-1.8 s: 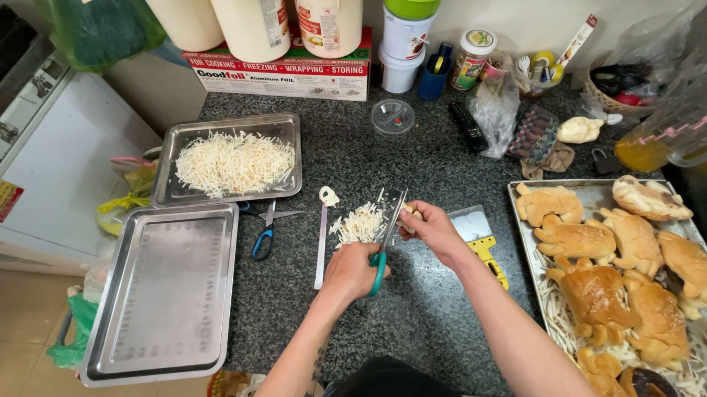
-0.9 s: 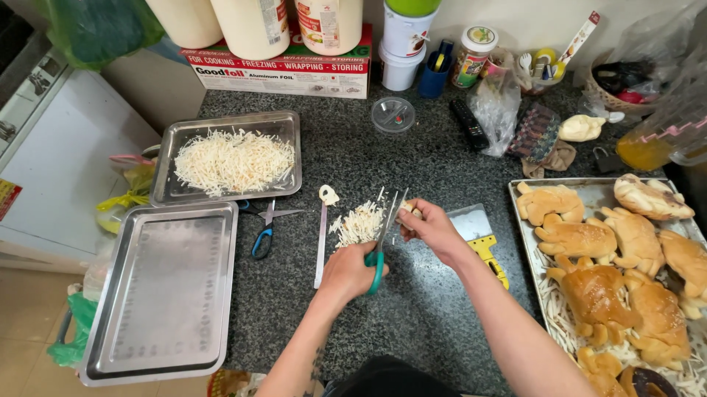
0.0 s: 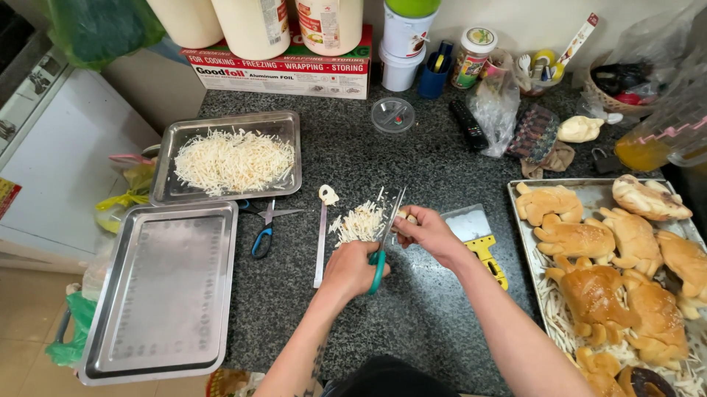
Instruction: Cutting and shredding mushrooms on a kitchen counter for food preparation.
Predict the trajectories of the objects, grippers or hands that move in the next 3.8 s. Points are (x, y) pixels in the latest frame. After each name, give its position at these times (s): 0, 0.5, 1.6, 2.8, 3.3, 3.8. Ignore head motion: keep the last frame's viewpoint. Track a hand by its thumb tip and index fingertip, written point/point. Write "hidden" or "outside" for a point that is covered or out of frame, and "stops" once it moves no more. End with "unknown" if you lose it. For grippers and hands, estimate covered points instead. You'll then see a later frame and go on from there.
teal-handled scissors: (382, 246) (372, 244) (353, 262) stops
blue and black scissors: (267, 224) (267, 224) (248, 225) outside outside outside
small pale mushroom piece: (407, 216) (413, 217) (373, 224) (221, 218) (207, 188) (365, 176)
left hand: (390, 269)/(381, 269) (376, 266)/(371, 256) (288, 234)/(275, 231) outside outside (257, 199)/(262, 192)
right hand: (394, 221)/(397, 222) (406, 216)/(409, 218) (369, 207)/(363, 211) (213, 210)/(208, 210) (204, 177)/(204, 182) (369, 169)/(365, 170)

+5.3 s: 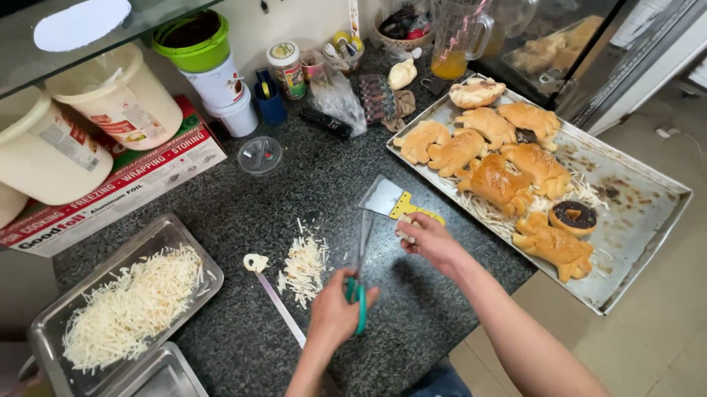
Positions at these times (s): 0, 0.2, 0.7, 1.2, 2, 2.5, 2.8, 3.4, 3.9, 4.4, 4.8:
teal-handled scissors: (359, 278) (364, 278) (368, 280) (361, 279) (348, 281) (335, 285) (326, 297) (344, 300) (353, 293) (334, 292) (338, 287)
small pale mushroom piece: (407, 228) (395, 232) (395, 241) (383, 241) (363, 246) (353, 247) (335, 245) (335, 252) (341, 252) (332, 242) (335, 238)
left hand: (377, 294)/(353, 277) (371, 296)/(358, 274) (370, 301)/(367, 278) (371, 298)/(367, 286) (354, 305)/(351, 298) (346, 307)/(341, 294) (336, 317)/(323, 296) (364, 311)/(352, 304) (374, 304)/(364, 300) (351, 308)/(345, 309) (353, 304)/(347, 298)
right hand: (401, 225)/(401, 223) (390, 232)/(390, 234) (387, 245)/(386, 247) (373, 243)/(375, 246) (352, 253)/(355, 253) (344, 250)/(347, 251) (331, 251)/(331, 254) (329, 263)/(332, 261) (335, 266)/(339, 263) (330, 251)/(329, 253) (333, 249)/(330, 252)

